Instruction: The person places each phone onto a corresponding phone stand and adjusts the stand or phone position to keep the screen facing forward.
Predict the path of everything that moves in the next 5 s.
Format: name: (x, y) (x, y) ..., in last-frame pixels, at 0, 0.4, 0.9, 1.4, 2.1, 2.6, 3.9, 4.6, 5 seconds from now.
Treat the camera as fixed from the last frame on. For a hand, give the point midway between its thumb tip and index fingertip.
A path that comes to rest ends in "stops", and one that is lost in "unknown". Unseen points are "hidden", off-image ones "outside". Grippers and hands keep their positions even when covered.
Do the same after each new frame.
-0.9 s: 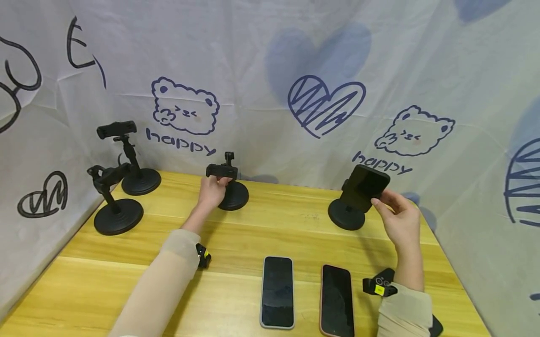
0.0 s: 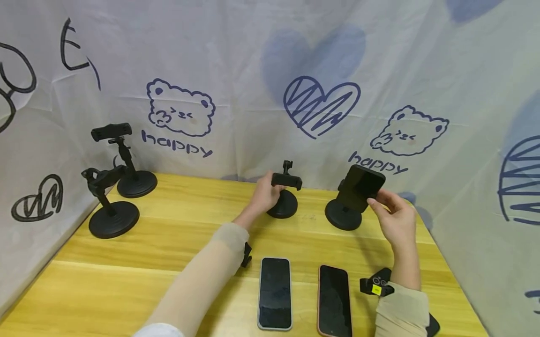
black phone stand: (284, 191) (297, 193) (311, 198) stops
left hand: (278, 180) (290, 183) (303, 189) (304, 189) (304, 189) (301, 182) stops
right hand: (365, 193) (365, 193) (365, 193) (379, 176) (323, 188) stops

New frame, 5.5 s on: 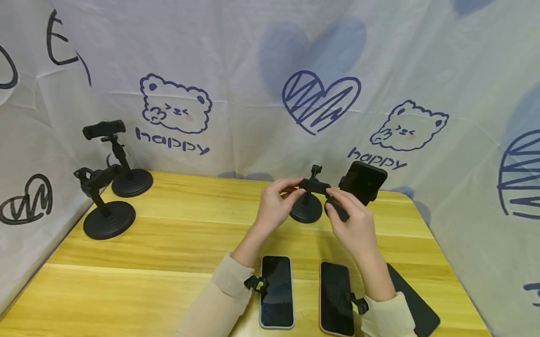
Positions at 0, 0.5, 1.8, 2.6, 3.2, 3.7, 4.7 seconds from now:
phone in pale blue case: (277, 292) (277, 292) (277, 292) (286, 284) (301, 263) (316, 237) (329, 204)
right hand: (322, 197) (298, 224) (273, 269) (286, 261) (300, 238) (317, 216) (342, 190)

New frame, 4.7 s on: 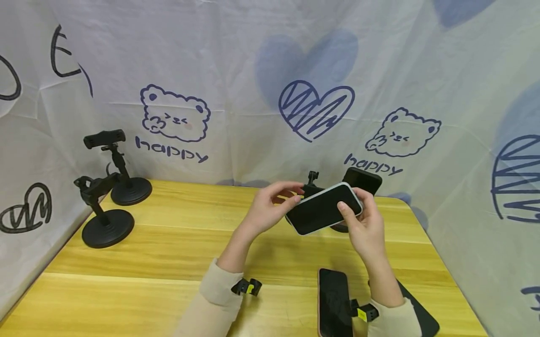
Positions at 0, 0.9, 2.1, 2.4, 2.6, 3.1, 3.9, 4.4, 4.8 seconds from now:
black phone stand: (309, 191) (305, 219) (307, 203) (306, 204) (306, 205) (305, 206) stops
phone in pale blue case: (324, 209) (327, 190) (333, 166) (332, 169) (330, 170) (330, 173) (329, 174) stops
left hand: (298, 192) (302, 197) (299, 184) (297, 186) (295, 185) (296, 186) (294, 188) (292, 186) (288, 185)
right hand: (338, 196) (333, 191) (331, 172) (330, 174) (328, 175) (324, 176) (324, 178) (323, 179) (321, 182)

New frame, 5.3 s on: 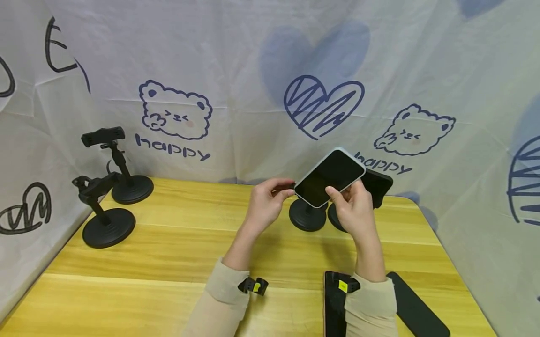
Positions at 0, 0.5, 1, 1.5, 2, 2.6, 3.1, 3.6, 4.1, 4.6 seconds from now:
black phone stand: (308, 212) (308, 213) (307, 212) (307, 214) (306, 217) (306, 218) (305, 223) stops
phone in pale blue case: (330, 178) (324, 177) (321, 175) (322, 177) (317, 182) (319, 184) (316, 187) (316, 189) stops
right hand: (325, 185) (323, 180) (329, 176) (329, 180) (323, 185) (331, 172) (327, 175) stops

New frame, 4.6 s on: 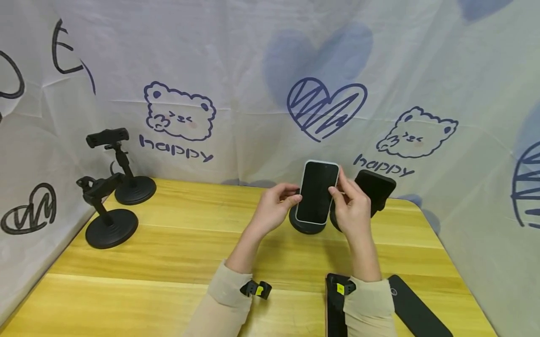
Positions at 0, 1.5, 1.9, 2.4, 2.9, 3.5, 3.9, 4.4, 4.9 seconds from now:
black phone stand: (307, 227) (314, 232) (312, 239) stops
black phone stand: (105, 211) (105, 211) (105, 211) (105, 211) (105, 209) (106, 206) (116, 206) (143, 206) (179, 203)
left hand: (297, 191) (292, 187) (235, 176) (148, 194) (109, 204) (105, 198) (118, 197) (140, 196) (175, 193)
right hand: (330, 177) (324, 195) stops

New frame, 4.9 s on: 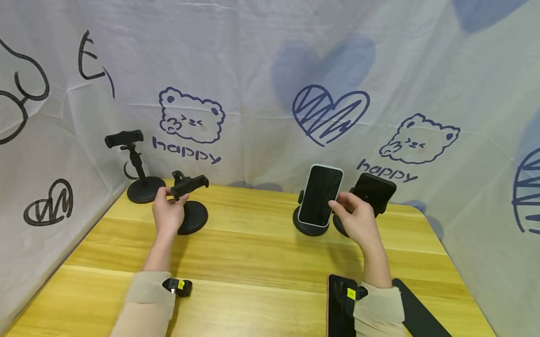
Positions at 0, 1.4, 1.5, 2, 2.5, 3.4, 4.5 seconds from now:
black phone stand: (188, 201) (259, 206) (261, 207) (269, 210) (268, 210) stops
left hand: (185, 192) (252, 195) (255, 196) (264, 199) (264, 199) (243, 183) (257, 199)
right hand: (327, 199) (327, 197) (328, 196) (337, 183) (299, 193) (291, 196) (283, 201)

